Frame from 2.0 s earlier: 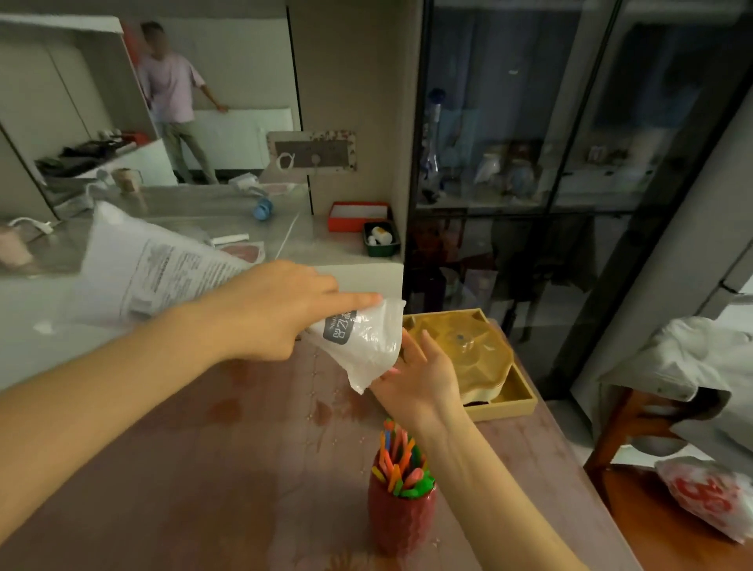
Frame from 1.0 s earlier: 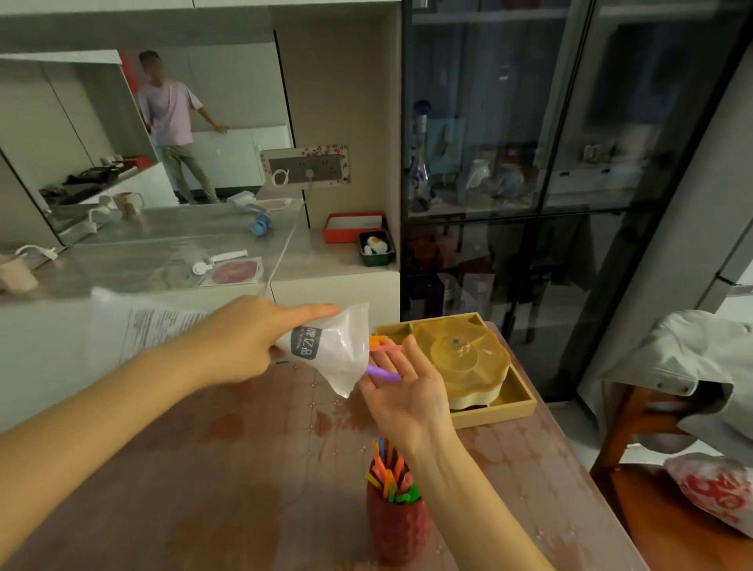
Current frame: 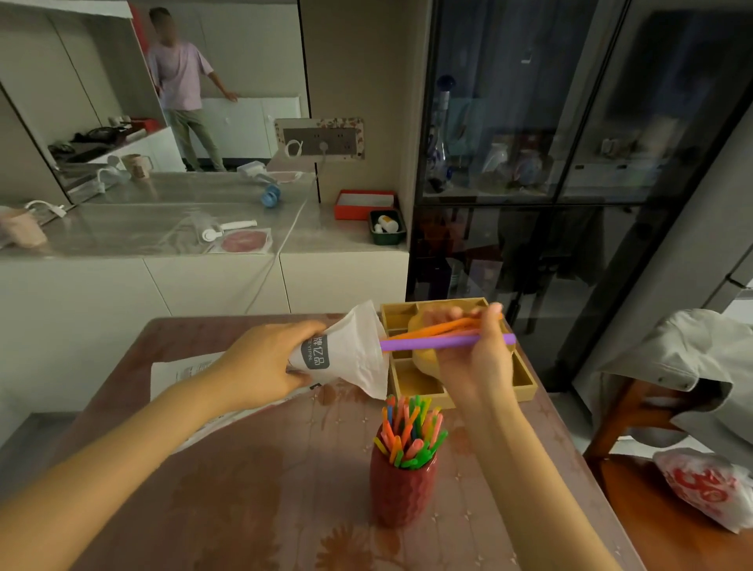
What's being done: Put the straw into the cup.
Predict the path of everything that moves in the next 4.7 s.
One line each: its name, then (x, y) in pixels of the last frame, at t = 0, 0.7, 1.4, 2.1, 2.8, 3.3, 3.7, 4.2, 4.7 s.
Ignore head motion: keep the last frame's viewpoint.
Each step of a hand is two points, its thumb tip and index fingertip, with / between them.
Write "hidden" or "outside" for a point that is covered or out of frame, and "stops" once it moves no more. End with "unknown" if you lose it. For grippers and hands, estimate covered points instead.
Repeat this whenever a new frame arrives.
white plastic straw wrapper: (277, 377) (243, 428) (261, 429) (264, 428) (269, 413) (289, 388) (311, 368) (256, 347) (296, 201)
bunch of orange and purple straws: (441, 336) (486, 340) (411, 393) (408, 402) (416, 435) stops
bunch of green and pink straws: hidden hidden hidden hidden hidden (340, 374) (350, 376) (363, 377) (377, 379)
left hand: (315, 378)/(331, 342) (283, 420)/(288, 378) (297, 411)/(292, 367) (301, 412)/(298, 366) (304, 405)/(300, 361) (312, 416)/(299, 349) (330, 404)/(312, 312) (312, 376)/(351, 294) (322, 294)/(425, 308)
right hand: (491, 300)/(466, 309) (542, 209)/(529, 271) (416, 318)/(415, 356) (387, 352)/(387, 380) (380, 383)/(367, 362) (350, 405)/(359, 400) (367, 385)/(368, 392) (428, 323)/(404, 319) (392, 325)/(352, 321)

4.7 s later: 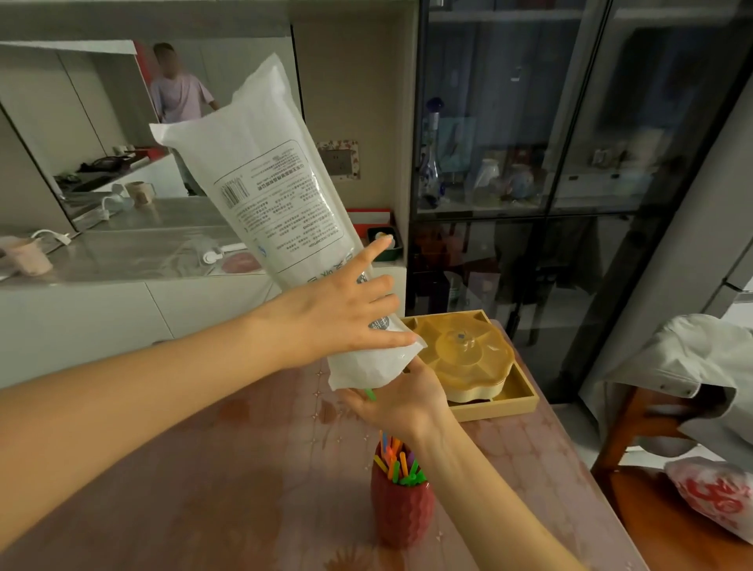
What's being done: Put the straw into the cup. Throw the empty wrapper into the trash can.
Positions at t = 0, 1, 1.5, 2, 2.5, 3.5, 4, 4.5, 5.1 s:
white plastic straw wrapper: (288, 224) (207, 317) (201, 412) (208, 427) (213, 424) (299, 385) (340, 376) outside outside
bunch of green and pink straws: (369, 393) (391, 383) (479, 399) (447, 397) (400, 434) (413, 466) stops
left hand: (316, 312)/(416, 323) (258, 346)/(333, 306) (252, 419)/(293, 357) (264, 433)/(294, 369) (272, 431)/(302, 369) (317, 392)/(321, 339) (291, 408)/(305, 356) outside/(350, 548) outside
right hand: (385, 340)/(346, 337) (419, 393)/(413, 405) (525, 387)/(507, 388) (481, 373)/(489, 381) (418, 403)/(430, 403) (355, 380)/(356, 382) (382, 370)/(380, 370) (462, 558)/(483, 453) outside

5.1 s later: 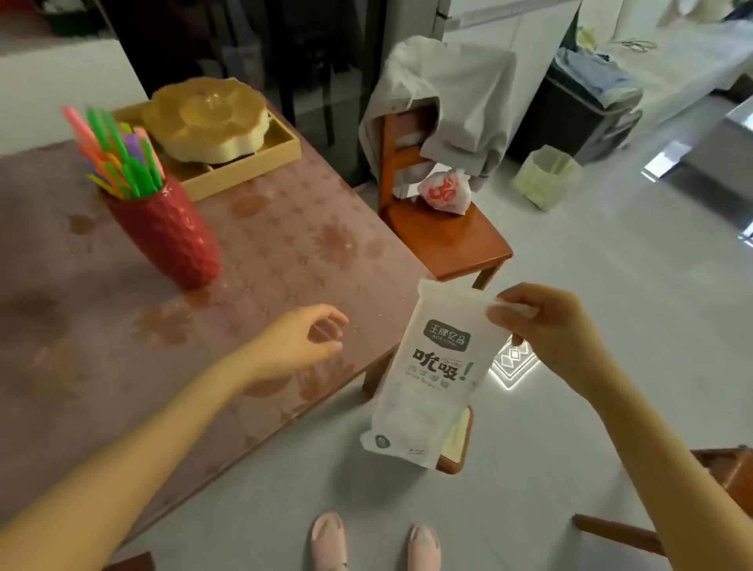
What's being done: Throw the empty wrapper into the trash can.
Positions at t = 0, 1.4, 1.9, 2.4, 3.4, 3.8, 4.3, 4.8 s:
white plastic straw wrapper: (433, 374) (484, 355) (454, 372) (431, 393) (434, 392) (440, 400) (442, 390) (436, 379)
cream trash can swing lid: (456, 438) (459, 415) (466, 408) (462, 414) (462, 414) (465, 414) (462, 414) (454, 407)
left hand: (344, 343)/(354, 323) (428, 413)/(423, 415) (439, 408)/(436, 407) (437, 408)/(434, 408) (454, 422)/(438, 396) (449, 402)/(432, 388) (444, 396)/(427, 399) (428, 382)/(425, 372)
right hand: (488, 310)/(490, 313) (514, 354)/(515, 353) (465, 363)/(461, 364) (443, 388)/(446, 392) (441, 397)/(438, 394) (442, 406)/(437, 406) (468, 435)/(463, 417) (476, 443)/(461, 414)

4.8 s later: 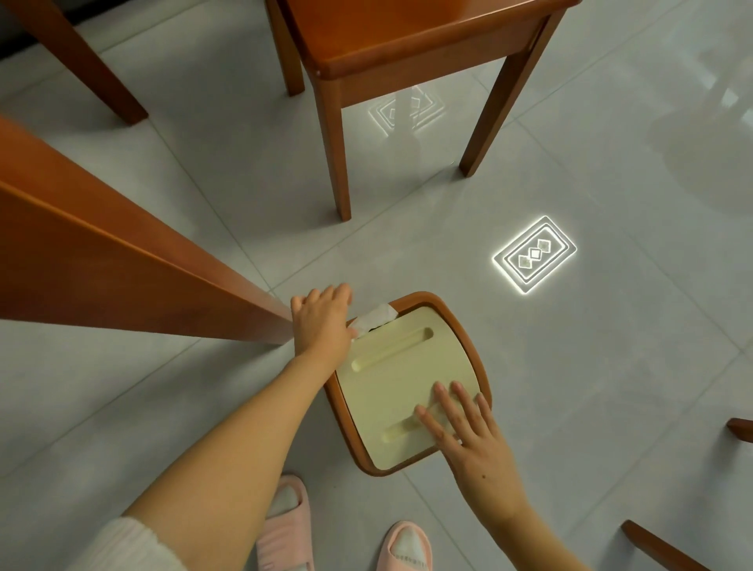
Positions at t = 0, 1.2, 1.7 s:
white plastic straw wrapper: (374, 319) (398, 321) hidden
left hand: (356, 326)/(348, 305) (395, 312)/(394, 316) (387, 315)/(376, 313)

